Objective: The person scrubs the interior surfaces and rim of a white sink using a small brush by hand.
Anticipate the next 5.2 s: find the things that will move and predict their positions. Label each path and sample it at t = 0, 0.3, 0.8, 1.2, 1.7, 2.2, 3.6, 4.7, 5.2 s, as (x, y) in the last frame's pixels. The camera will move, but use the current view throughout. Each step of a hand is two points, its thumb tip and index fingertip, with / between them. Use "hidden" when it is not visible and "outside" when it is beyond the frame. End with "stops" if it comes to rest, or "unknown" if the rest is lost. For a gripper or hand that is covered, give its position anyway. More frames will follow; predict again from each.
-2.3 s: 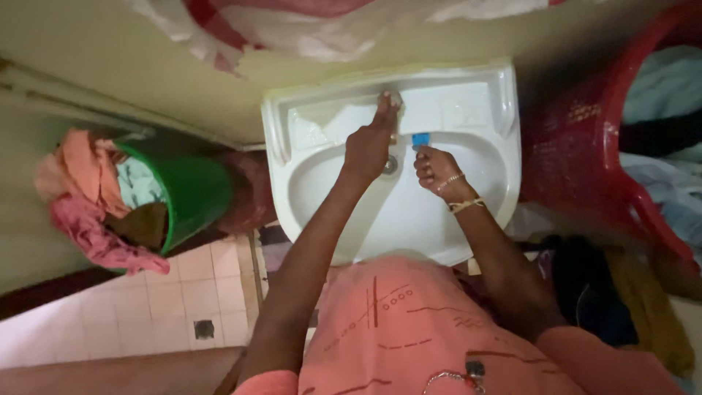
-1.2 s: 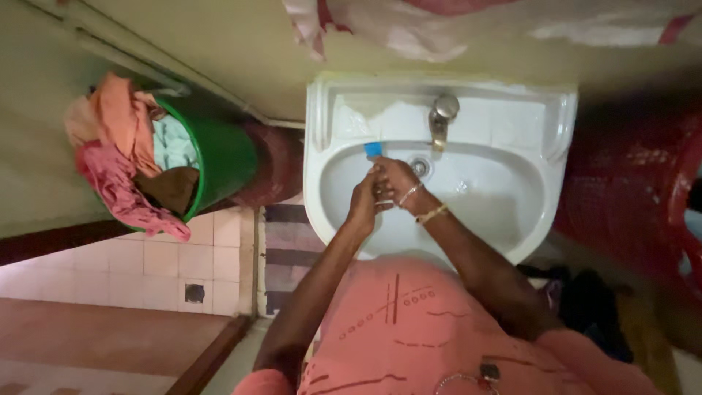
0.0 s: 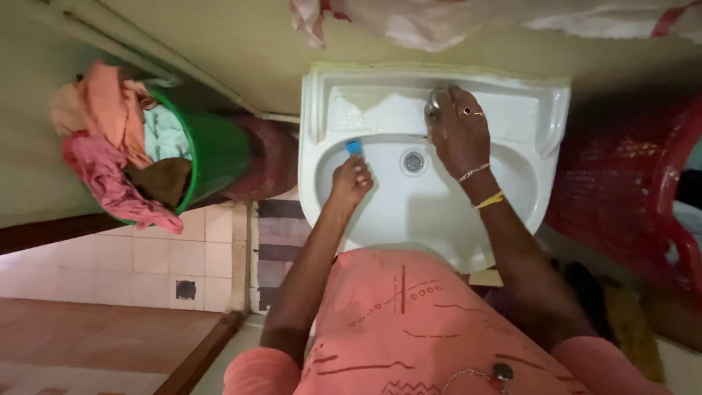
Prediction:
small blue scrub brush: (354, 150) (345, 151) (330, 147) (366, 147) (423, 142) (366, 154) (505, 182) (491, 236) (493, 240)
left hand: (357, 159)/(356, 165) (351, 157)/(349, 165) (338, 165)/(336, 174) (373, 152)/(369, 159) (428, 158)/(422, 163) (366, 164)/(362, 170) (492, 193)/(485, 195) (467, 239)/(468, 237) (466, 251)/(461, 249)
right hand: (432, 121)/(439, 93) (435, 118)/(441, 87) (438, 113)/(448, 81) (436, 122)/(436, 95) (460, 121)/(440, 90) (450, 142)/(447, 106) (539, 245)/(537, 235) (540, 268)/(533, 258) (528, 264)/(522, 255)

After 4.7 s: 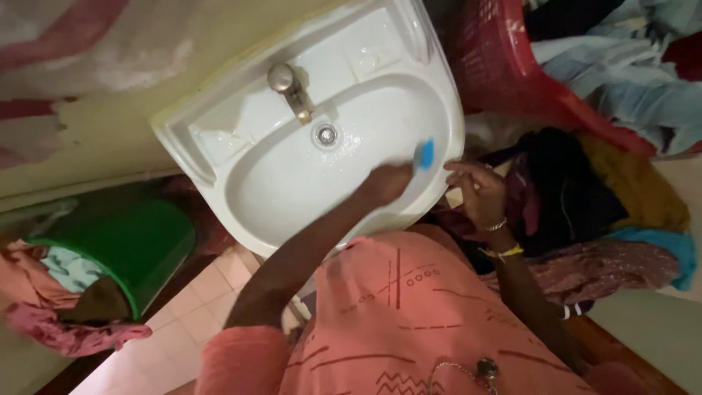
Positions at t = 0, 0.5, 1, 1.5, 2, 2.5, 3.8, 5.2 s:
small blue scrub brush: (422, 157) (425, 160) (381, 201) (298, 244) (339, 208) (332, 160) (314, 155) (251, 169)
left hand: (402, 174)/(403, 171) (406, 187)/(403, 186) (365, 214)/(365, 211) (291, 261)/(295, 247) (330, 221)/(329, 223) (336, 180)/(336, 182) (320, 177)/(323, 179) (255, 176)/(259, 180)
right hand: (460, 171)/(449, 166) (449, 174)/(438, 169) (437, 173)/(425, 171) (426, 173)/(413, 171) (415, 175)/(403, 172) (351, 165)/(333, 128) (298, 141)/(265, 92) (298, 143)/(259, 94)

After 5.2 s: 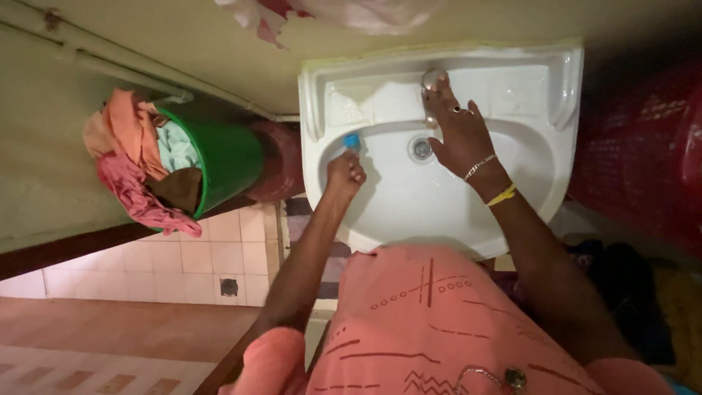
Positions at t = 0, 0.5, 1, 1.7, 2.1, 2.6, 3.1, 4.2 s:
small blue scrub brush: (352, 145) (338, 153) (326, 164) (335, 196) (347, 204) (338, 190) (360, 134) (356, 154)
left hand: (351, 152)/(354, 157) (340, 155)/(338, 164) (334, 172)/(331, 178) (343, 201)/(342, 212) (343, 203)/(343, 212) (346, 196)/(346, 196) (362, 143)/(361, 147) (294, 178)/(313, 177)
right hand: (431, 142)/(430, 86) (427, 138)/(429, 83) (424, 135)/(423, 77) (423, 139)/(423, 80) (427, 143)/(426, 80) (425, 143)/(426, 84) (382, 151)/(382, 163) (366, 164)/(367, 154)

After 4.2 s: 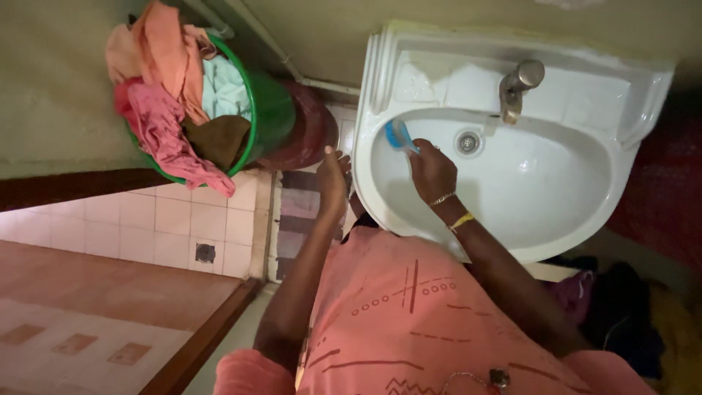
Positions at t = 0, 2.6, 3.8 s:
small blue scrub brush: (401, 138) (481, 259) (473, 224)
right hand: (410, 152)/(413, 142) (487, 268)/(482, 263) (498, 223)/(502, 226)

